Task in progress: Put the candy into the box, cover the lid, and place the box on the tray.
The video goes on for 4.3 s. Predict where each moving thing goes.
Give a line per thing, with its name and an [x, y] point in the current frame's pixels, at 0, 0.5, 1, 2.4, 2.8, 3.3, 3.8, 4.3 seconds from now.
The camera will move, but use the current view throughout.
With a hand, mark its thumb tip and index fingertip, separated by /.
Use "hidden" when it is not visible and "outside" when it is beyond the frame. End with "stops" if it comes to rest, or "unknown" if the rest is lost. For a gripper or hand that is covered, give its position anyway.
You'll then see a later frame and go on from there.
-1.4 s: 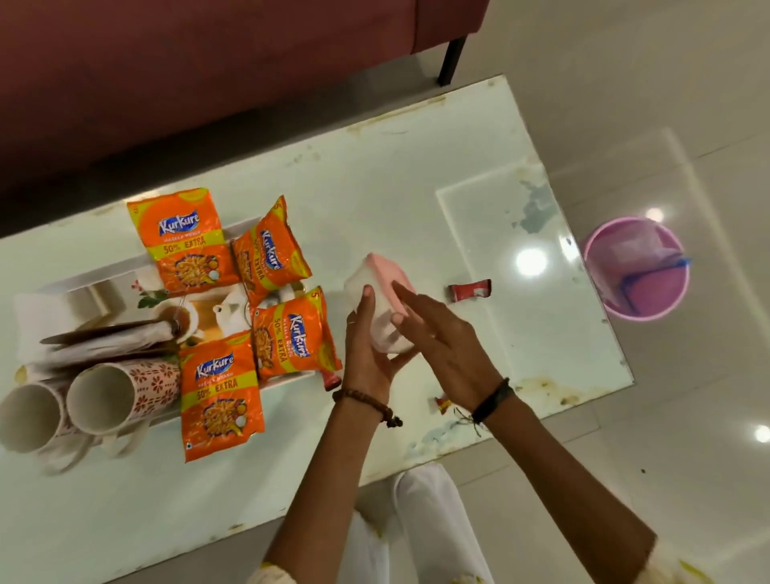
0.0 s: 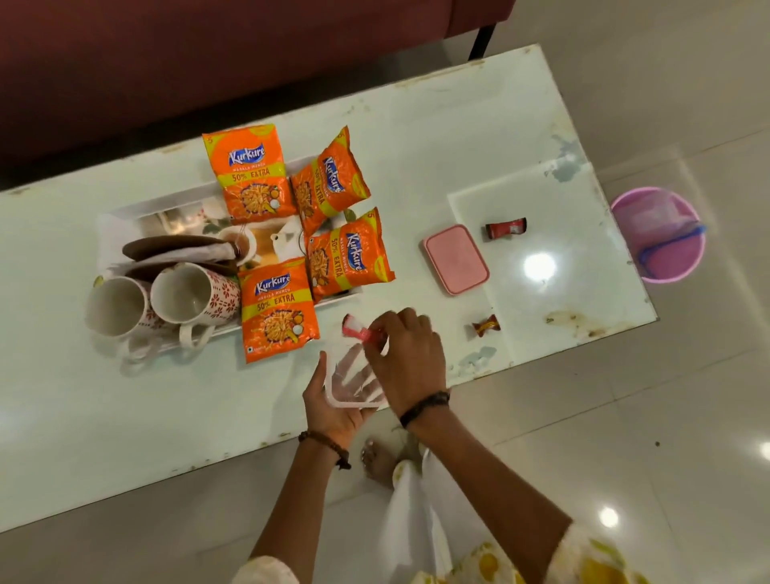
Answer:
clear plastic box: [355, 376] [392, 372] [416, 357] [416, 332] [413, 330] [428, 314] [427, 310] [439, 305]
pink lid: [456, 259] [456, 259] [456, 259] [450, 254] [465, 248] [451, 308] [444, 299] [453, 289]
red wrapped candy: [360, 331] [401, 357] [426, 334] [429, 298] [414, 299] hidden hidden hidden
gold wrapped candy: [485, 325] [482, 329] hidden [412, 319] [404, 320] hidden hidden hidden
dark red wrapped candy: [505, 229] [505, 229] [505, 229] [418, 337] [414, 335] hidden hidden hidden
left hand: [333, 350]/[368, 347] [378, 359]/[411, 347] [400, 339]/[435, 338] [406, 300]/[437, 312] [385, 315]/[418, 316] [422, 291]/[441, 296] [426, 292]/[439, 295] [411, 262]/[439, 264]
right hand: [372, 336]/[377, 331] [501, 326]/[479, 307] [436, 346]/[432, 340] [452, 245]/[454, 233] [458, 258]/[468, 234] [467, 289]/[471, 269] [456, 287]/[447, 281] [452, 326]/[454, 268]

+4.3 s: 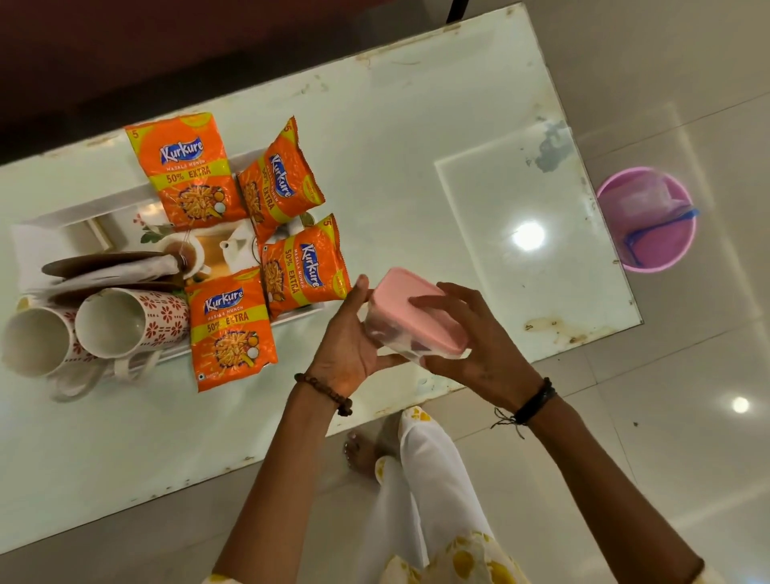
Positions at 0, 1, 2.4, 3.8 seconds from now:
clear plastic box: [403, 330] [343, 259] [109, 234] [109, 234]
pink lid: [419, 311] [341, 249] [105, 225] [105, 225]
left hand: [368, 287]/[402, 285] [290, 254]/[277, 216] [39, 289]/[53, 266] [58, 354]/[59, 333]
right hand: [414, 359]/[415, 296] [375, 224]/[364, 227] [140, 255]/[147, 250] [311, 292]/[325, 288]

